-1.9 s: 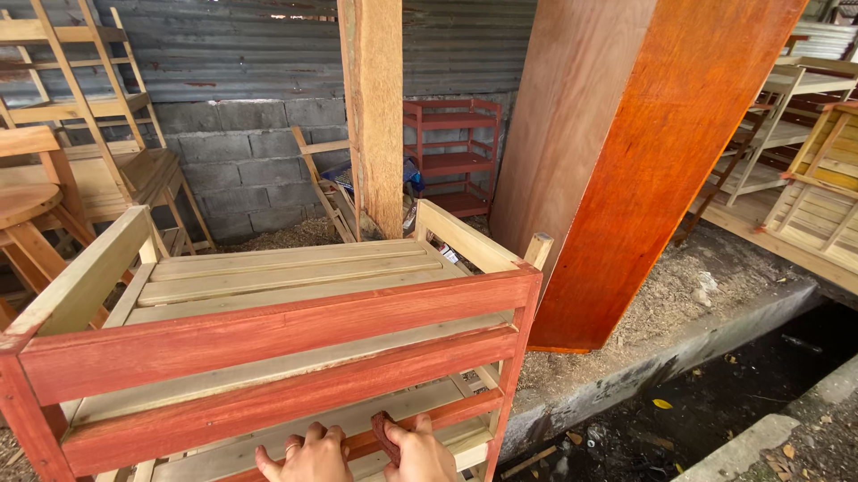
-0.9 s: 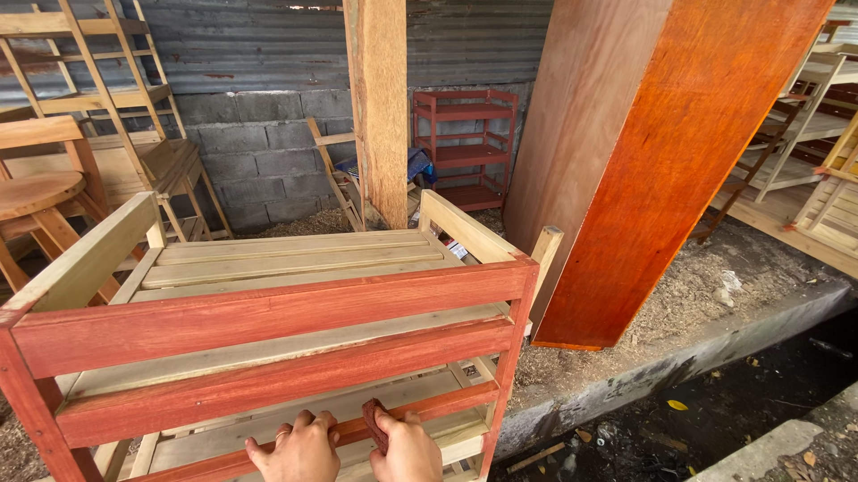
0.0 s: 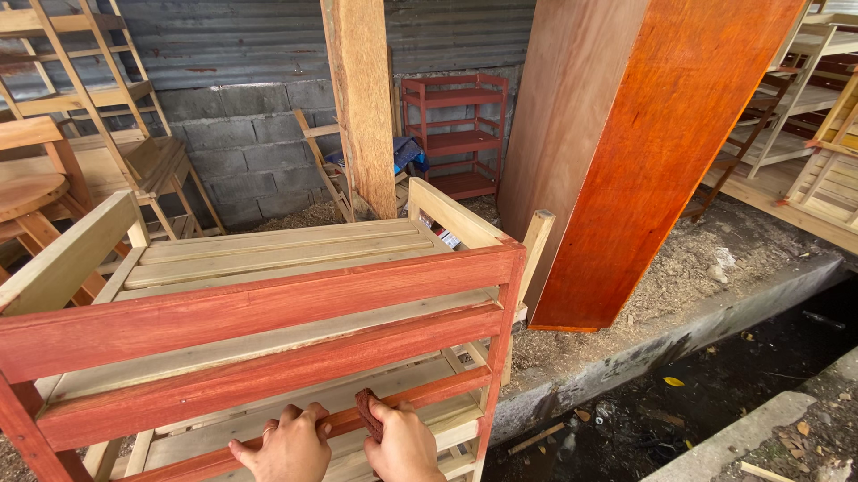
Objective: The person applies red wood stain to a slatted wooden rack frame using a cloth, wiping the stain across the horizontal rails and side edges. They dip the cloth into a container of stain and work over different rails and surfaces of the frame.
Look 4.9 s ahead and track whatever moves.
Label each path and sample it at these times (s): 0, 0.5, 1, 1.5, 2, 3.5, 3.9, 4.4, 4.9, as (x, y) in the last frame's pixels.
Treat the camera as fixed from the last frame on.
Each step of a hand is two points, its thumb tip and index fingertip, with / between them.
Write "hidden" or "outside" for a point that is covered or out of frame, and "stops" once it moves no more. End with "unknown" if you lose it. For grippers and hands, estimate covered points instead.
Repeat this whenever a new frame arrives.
red-stained cloth: (367, 412) (394, 406) (488, 448) (481, 384) (464, 405) outside outside outside outside
left hand: (323, 427)/(321, 417) (322, 426)/(320, 416) (319, 428)/(316, 421) (322, 435)/(315, 425) (336, 428)/(331, 412) outside outside outside outside
right hand: (375, 444)/(369, 400) (395, 435)/(394, 394) (478, 401)/(483, 372) (477, 401)/(485, 366) (458, 421)/(468, 381) outside outside outside outside

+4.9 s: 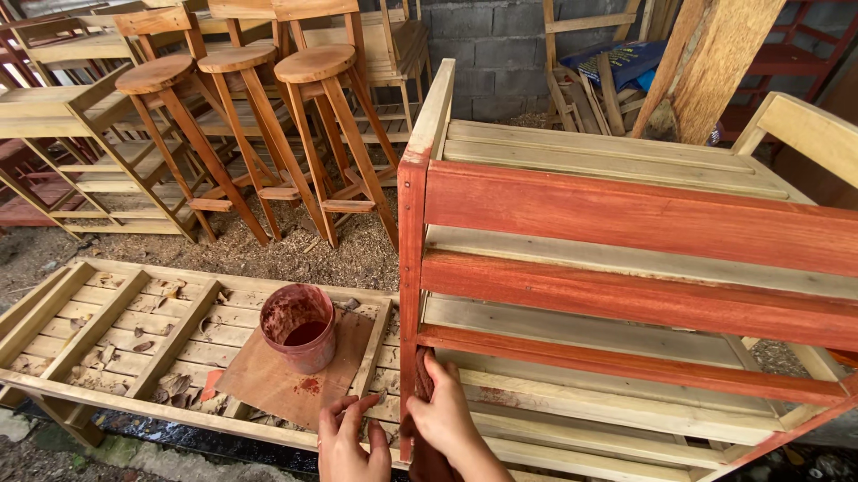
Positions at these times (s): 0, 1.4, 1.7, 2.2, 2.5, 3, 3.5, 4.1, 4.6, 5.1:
red-stained cloth: (426, 449) (512, 411) (420, 451) (444, 436) (460, 429) (477, 450) (494, 401) (460, 445) (471, 437) (450, 434)
left hand: (373, 428)/(373, 399) (398, 412)/(397, 383) (376, 414)/(376, 386) (378, 402)/(378, 375) (379, 402)/(378, 374) (394, 378)/(390, 353) (401, 403)/(398, 375) (417, 393)/(425, 391) (420, 386)/(427, 391) (419, 384)/(431, 384)
right hand: (412, 400)/(428, 353) (451, 393)/(429, 371) (416, 405)/(417, 358) (432, 390)/(423, 352) (456, 340)/(428, 318) (459, 398)/(431, 365) (444, 384)/(434, 361) (442, 411)/(442, 402) (428, 365)/(440, 367) (422, 369)/(425, 362)

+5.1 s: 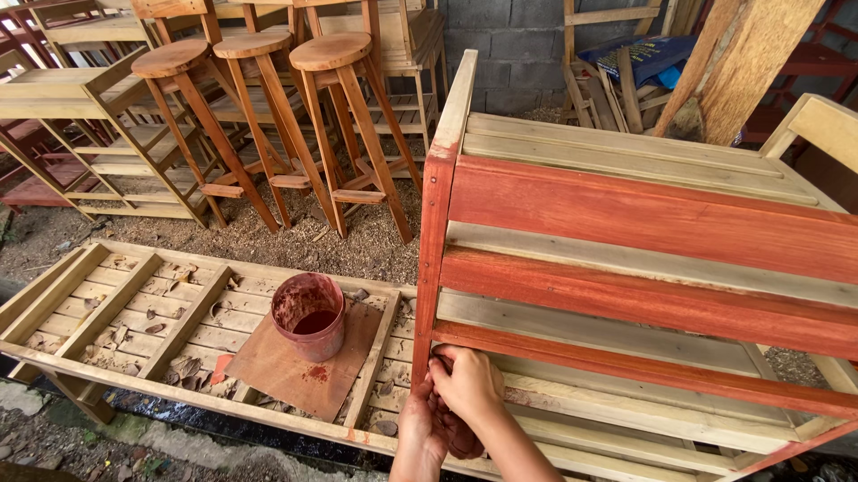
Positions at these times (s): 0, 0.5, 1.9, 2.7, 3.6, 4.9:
red-stained cloth: (456, 428) (455, 425) (457, 436) (435, 427) (609, 472) (594, 449)
left hand: (426, 377)/(438, 377) (403, 401)/(406, 395) (399, 408)/(402, 398) (390, 405)/(394, 396) (527, 421)/(530, 416) (566, 374)/(564, 374)
right hand: (431, 363)/(434, 356) (436, 358)/(453, 364) (437, 359)/(441, 354) (438, 351)/(443, 343) (622, 393)/(621, 391) (627, 441)/(615, 423)

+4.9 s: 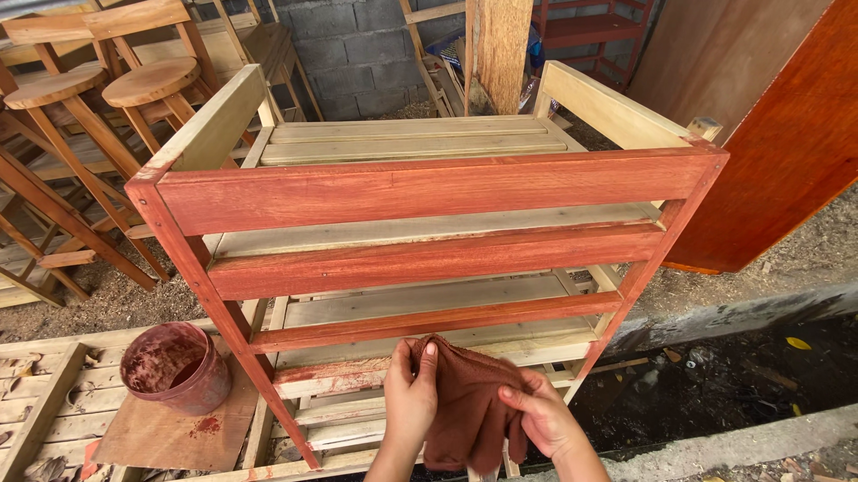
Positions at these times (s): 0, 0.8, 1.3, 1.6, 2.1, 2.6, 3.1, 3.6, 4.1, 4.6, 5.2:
red-stained cloth: (472, 404) (475, 411) (527, 359) (571, 357) (499, 360) (666, 410) (583, 395) (575, 398) (559, 425) (510, 432) (532, 424)
left hand: (430, 346)/(431, 347) (437, 388)/(430, 369) (469, 387)/(472, 350) (483, 367)/(475, 347) (479, 400)/(463, 330) (485, 406)/(470, 333) (489, 407)/(471, 334) (488, 404)/(472, 330) (485, 404)/(473, 333) (479, 404)/(471, 334) (477, 404)/(470, 333)
right hand: (501, 387)/(492, 375) (461, 406)/(459, 371) (535, 387)/(522, 354) (569, 378)/(569, 346) (507, 392)/(499, 358) (568, 377)/(577, 345) (579, 372)/(584, 354) (576, 371)/(576, 344) (574, 374)/(572, 360) (520, 382)/(519, 360) (531, 376)/(531, 353)

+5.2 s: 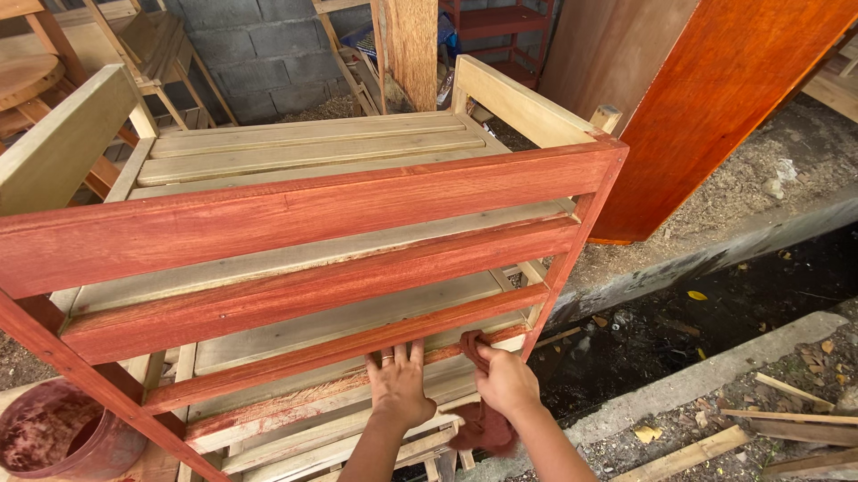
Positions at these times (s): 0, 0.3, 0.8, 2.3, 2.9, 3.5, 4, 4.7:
red-stained cloth: (483, 418) (490, 395) (484, 395) (518, 404) (530, 418) (536, 393) (525, 375) (520, 397)
left hand: (426, 409)/(413, 336) (425, 407)/(414, 336) (421, 408)/(413, 337) (437, 393)/(412, 331) (452, 390)/(434, 327) stops
right hand: (477, 371)/(475, 347) (484, 368)/(486, 342) (481, 370)/(484, 343) (511, 360)/(520, 330) (516, 374)/(519, 342) (526, 345)/(531, 317) (522, 334)/(527, 317) (516, 353)/(522, 324)

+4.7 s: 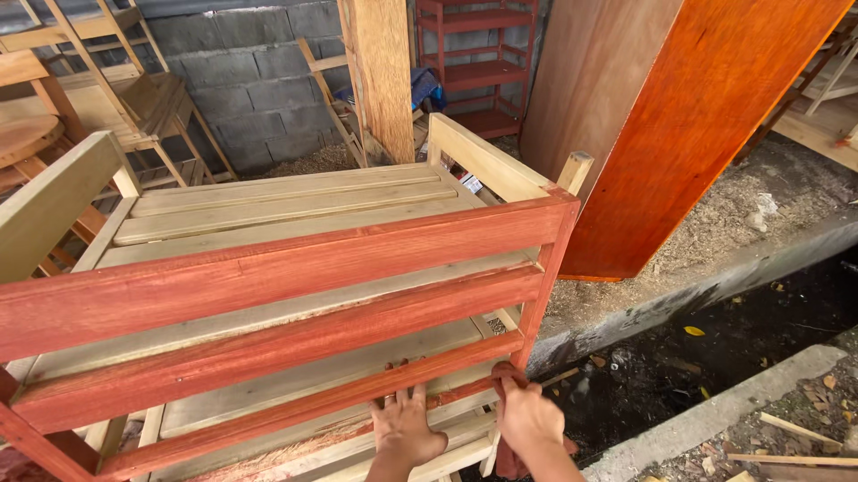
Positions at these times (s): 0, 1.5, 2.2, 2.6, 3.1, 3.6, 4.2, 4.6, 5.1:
red-stained cloth: (509, 449) (503, 459) outside outside (545, 455) outside (278, 464) (397, 429) (426, 450)
left hand: (438, 445)/(414, 372) (436, 444)/(414, 373) outside/(259, 449) outside/(232, 449) outside/(262, 437) outside outside outside/(237, 465) outside/(396, 443)
right hand: (504, 400)/(509, 369) (497, 406)/(505, 380) (336, 479)/(343, 438) (318, 477)/(309, 461) (478, 424)/(477, 404) outside/(288, 464) (312, 480)/(294, 456) (417, 437)/(405, 419) (426, 409)/(423, 404)

